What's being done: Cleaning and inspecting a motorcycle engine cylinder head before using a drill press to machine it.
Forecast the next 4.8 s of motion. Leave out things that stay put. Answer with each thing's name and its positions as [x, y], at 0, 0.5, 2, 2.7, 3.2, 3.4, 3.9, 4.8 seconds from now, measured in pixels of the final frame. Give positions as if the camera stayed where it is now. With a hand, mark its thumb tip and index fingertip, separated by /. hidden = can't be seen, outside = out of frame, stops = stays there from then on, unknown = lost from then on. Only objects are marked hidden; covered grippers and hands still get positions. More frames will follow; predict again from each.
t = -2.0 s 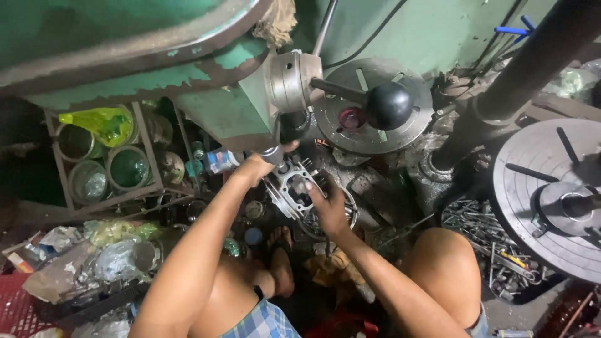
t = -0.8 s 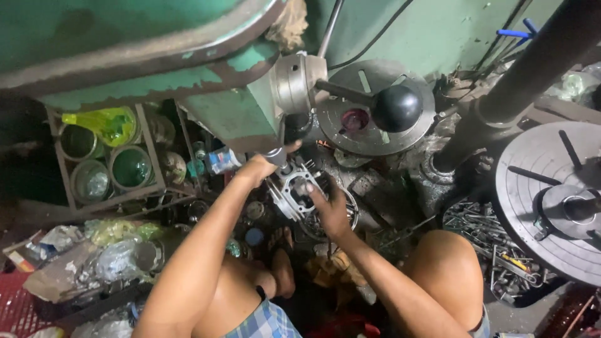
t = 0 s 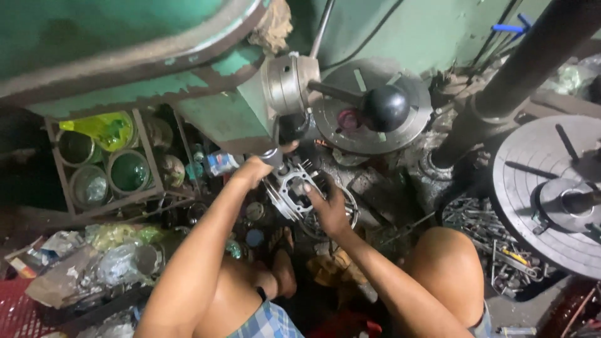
left hand: [302, 149]/[280, 155] [298, 147]/[279, 154] [301, 147]/[279, 154] [301, 149]/[280, 155] [304, 146]/[279, 153] [306, 148]/[282, 152] [301, 130]/[278, 139] [362, 141]/[359, 124]
right hand: [305, 184]/[311, 175] [308, 184]/[315, 177] [307, 184]/[314, 177] [305, 185]/[315, 179] [306, 183]/[315, 176] [306, 186]/[316, 177] [309, 185]/[318, 176] [321, 191]/[326, 173]

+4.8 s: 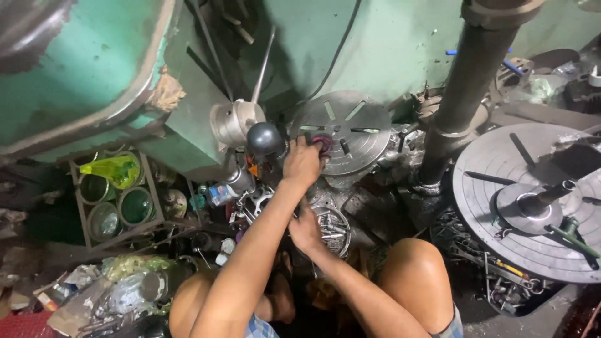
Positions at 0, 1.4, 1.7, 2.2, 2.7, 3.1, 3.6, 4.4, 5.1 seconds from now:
left hand: [324, 162]/[321, 147] [229, 198]/[249, 195] [234, 205]/[249, 205] [234, 203]/[242, 211] [257, 166]/[256, 169] [262, 191]/[255, 185] [260, 170]/[252, 175] [257, 172]/[250, 178] [255, 167]/[251, 176]
right hand: [285, 208]/[294, 192] [266, 204]/[292, 196] [260, 202]/[286, 195] [261, 204]/[281, 197] [263, 203]/[284, 193] [263, 202]/[277, 195] [265, 203]/[286, 196] [269, 204]/[285, 198] [262, 204]/[278, 198]

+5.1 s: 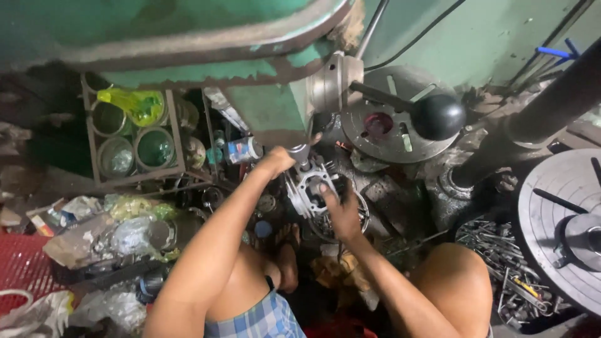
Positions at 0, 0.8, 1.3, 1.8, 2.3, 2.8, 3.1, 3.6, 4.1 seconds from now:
left hand: [320, 138]/[303, 145] [318, 149]/[307, 154] [318, 142]/[299, 145] [321, 147]/[302, 146] [323, 148]/[304, 146] [326, 149]/[304, 147] stops
right hand: [320, 182]/[331, 176] [323, 185]/[338, 175] [318, 175]/[334, 167] [322, 184]/[343, 176] [320, 182]/[334, 175] [325, 187]/[337, 181] [324, 184]/[337, 179] [325, 184]/[343, 179] [322, 185]/[338, 178]

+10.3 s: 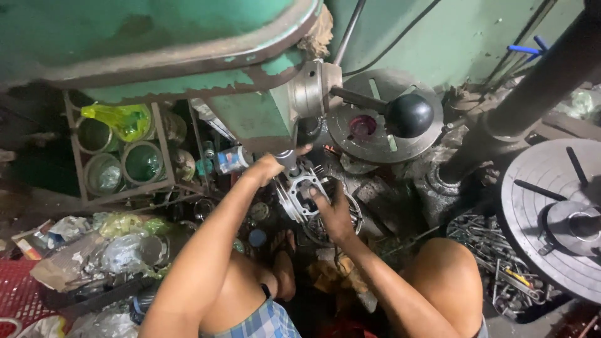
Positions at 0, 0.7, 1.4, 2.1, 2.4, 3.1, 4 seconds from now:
right hand: [308, 188]/[320, 181] [313, 189]/[326, 182] [309, 189]/[334, 181] [314, 189]/[327, 180] [308, 185]/[321, 176] stops

